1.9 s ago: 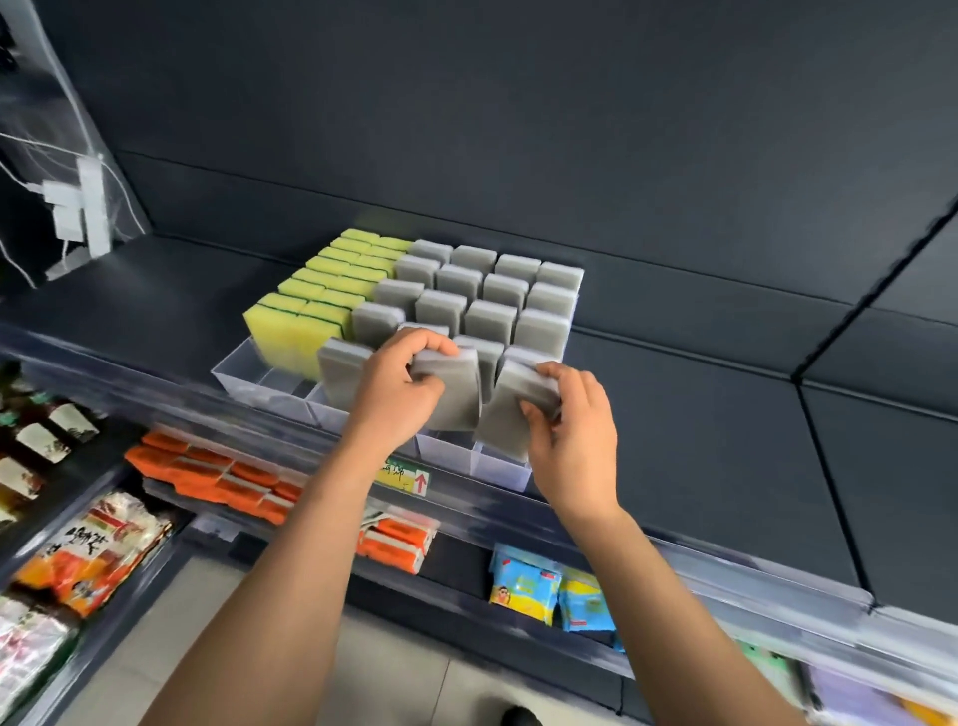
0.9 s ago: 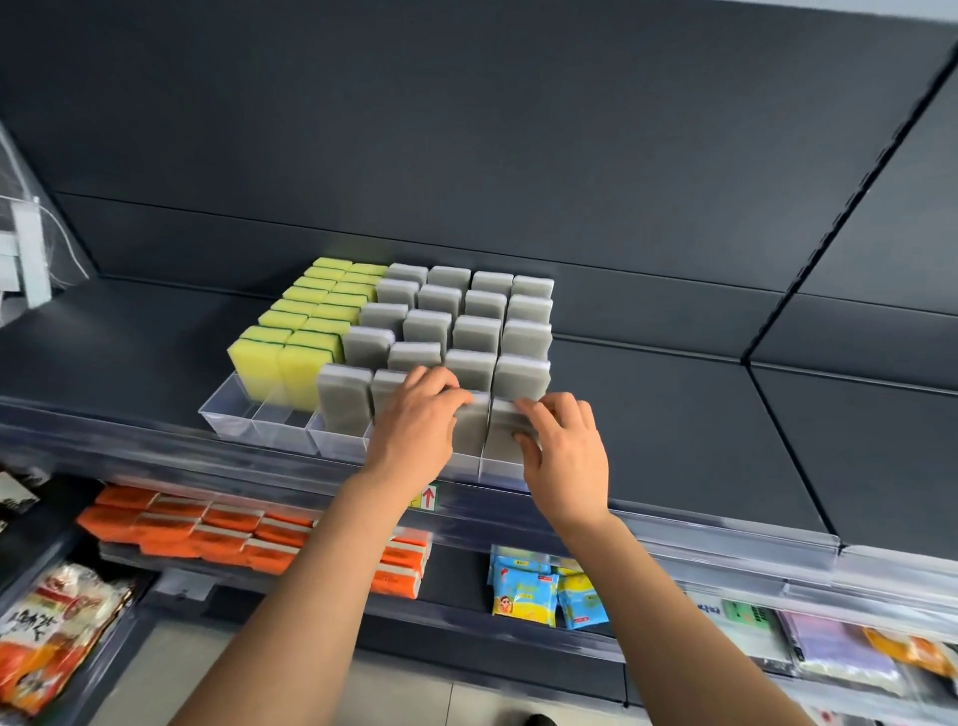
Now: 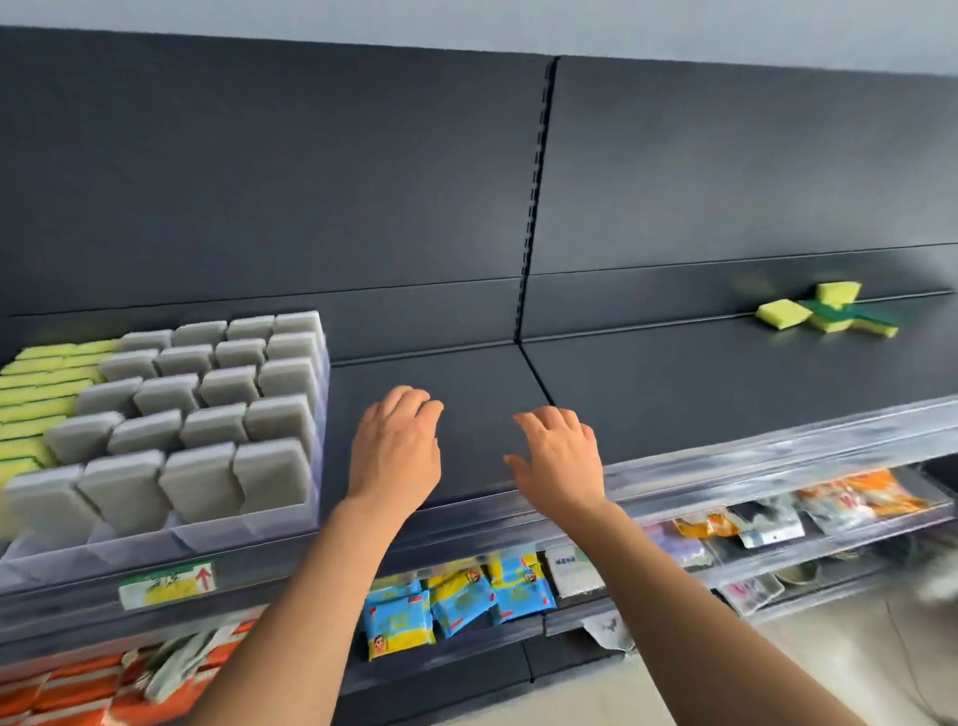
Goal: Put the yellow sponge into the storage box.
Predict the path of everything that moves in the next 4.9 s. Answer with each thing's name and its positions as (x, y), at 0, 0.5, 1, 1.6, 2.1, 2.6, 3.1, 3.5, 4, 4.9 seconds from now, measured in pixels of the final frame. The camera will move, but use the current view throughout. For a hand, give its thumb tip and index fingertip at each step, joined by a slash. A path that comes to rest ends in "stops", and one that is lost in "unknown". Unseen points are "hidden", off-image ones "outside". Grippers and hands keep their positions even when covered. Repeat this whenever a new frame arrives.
yellow sponge with green pad: (783, 313) (783, 313) (783, 313) (783, 313) (803, 318) (800, 340) (763, 344) (713, 397) (616, 525) (179, 585)
yellow sponge with green pad: (828, 316) (828, 316) (828, 316) (828, 316) (823, 309) (820, 312) (779, 309) (726, 344) (618, 450) (203, 482)
left hand: (425, 456)/(434, 422) (643, 434)/(654, 420) (756, 375)/(764, 362) (796, 326)/(797, 314) (806, 317)/(793, 314) (799, 327)/(793, 323) (757, 330)/(749, 315) (699, 379)/(685, 366) (593, 515)/(580, 489) (130, 577)/(116, 545)
right hand: (505, 445)/(515, 407) (741, 439)/(746, 411) (831, 401)/(839, 379) (849, 344)/(852, 327) (836, 331)/(826, 310) (830, 322)/(822, 317) (784, 313)/(771, 305) (721, 352)/(713, 329) (609, 444)/(591, 418) (196, 472)/(171, 435)

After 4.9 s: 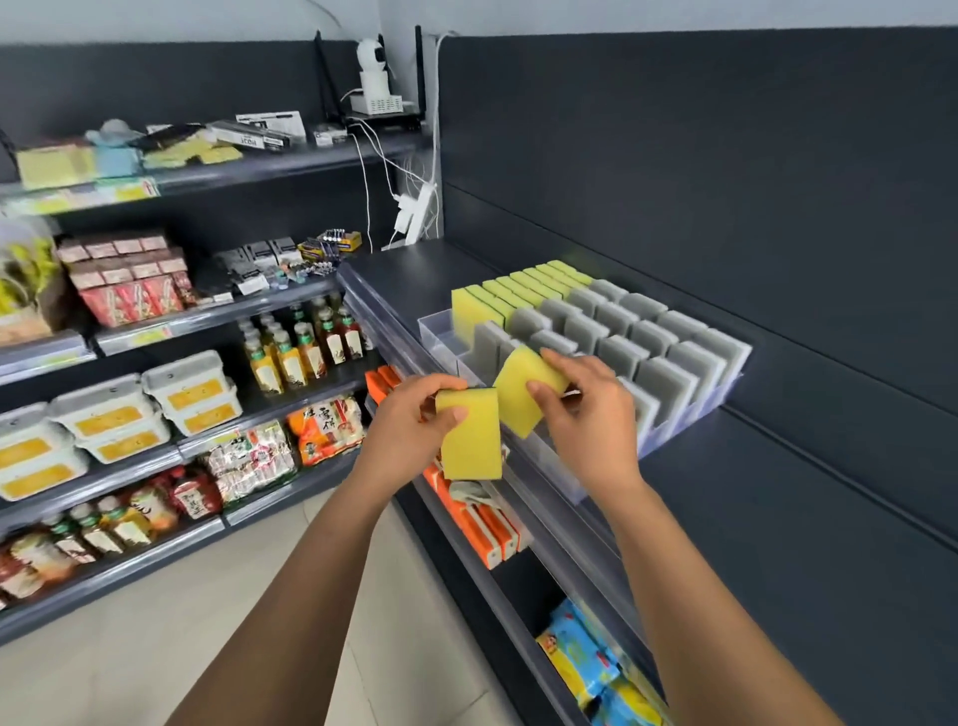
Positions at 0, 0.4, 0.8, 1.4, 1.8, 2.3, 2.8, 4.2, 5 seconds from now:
yellow sponge with green pad: (470, 434) (438, 348) (426, 302) (445, 302) (450, 320) (452, 324) (447, 317) stops
yellow sponge with green pad: (527, 391) (482, 311) (467, 278) (467, 324) (468, 337) (464, 334) stops
left hand: (461, 407)/(470, 384) (429, 326)/(437, 306) (420, 285)/(430, 267) (442, 287)/(454, 275) (445, 305)/(459, 296) (448, 309)/(463, 293) (501, 345)/(524, 317) outside unknown
right hand: (531, 383)/(542, 349) (482, 302)/(495, 277) (466, 271)/(477, 252) (468, 313)/(481, 301) (469, 330)/(485, 316) (460, 335)/(476, 318) (540, 404)/(564, 376) unknown

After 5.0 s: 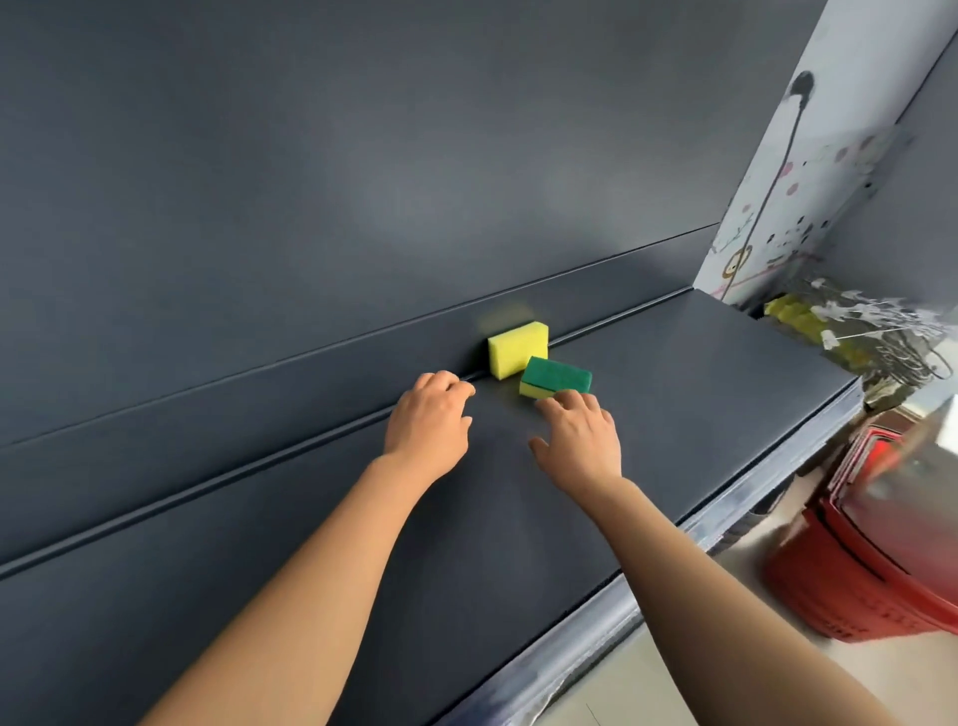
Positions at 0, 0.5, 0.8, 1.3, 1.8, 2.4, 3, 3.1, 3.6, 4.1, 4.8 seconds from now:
yellow sponge with green pad: (518, 349) (533, 341) (515, 345) (357, 452) outside hidden hidden hidden hidden hidden hidden
yellow sponge with green pad: (555, 380) (545, 372) (535, 379) (444, 442) outside hidden hidden hidden hidden hidden hidden
left hand: (469, 408)/(472, 379) (519, 360)/(505, 334) (503, 366)/(495, 351) (326, 445)/(313, 421) outside unknown
right hand: (529, 432)/(539, 398) (546, 389)/(553, 352) (531, 385)/(538, 366) (438, 434)/(433, 382) outside unknown

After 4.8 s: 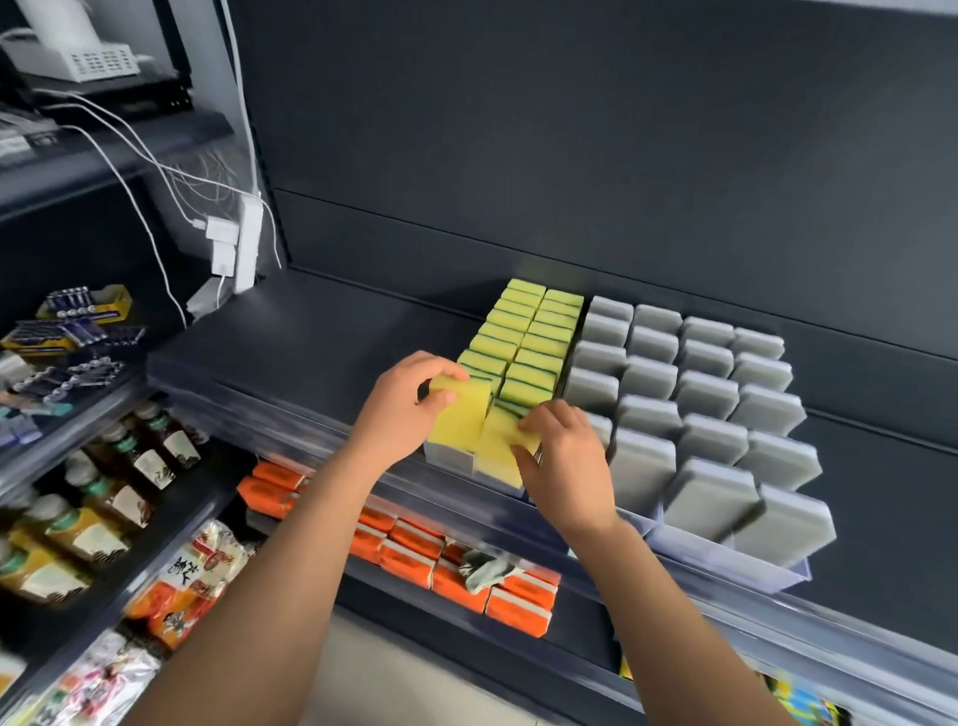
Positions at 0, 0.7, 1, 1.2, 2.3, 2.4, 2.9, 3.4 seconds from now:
yellow sponge with green pad: (458, 413) (456, 436) stops
left hand: (450, 390)/(469, 375) (438, 427)/(454, 414) (427, 442)/(454, 413) (437, 445)/(457, 404) (606, 464)/(626, 436) (600, 468)/(618, 445) (599, 468)/(618, 445) (604, 461)/(622, 433)
right hand: (519, 452)/(521, 431) (516, 455)/(517, 453) (521, 469)/(514, 445) (518, 489)/(515, 445) (681, 422)/(668, 402) (672, 415)/(662, 396) (657, 410)/(652, 385) (680, 406)/(674, 378)

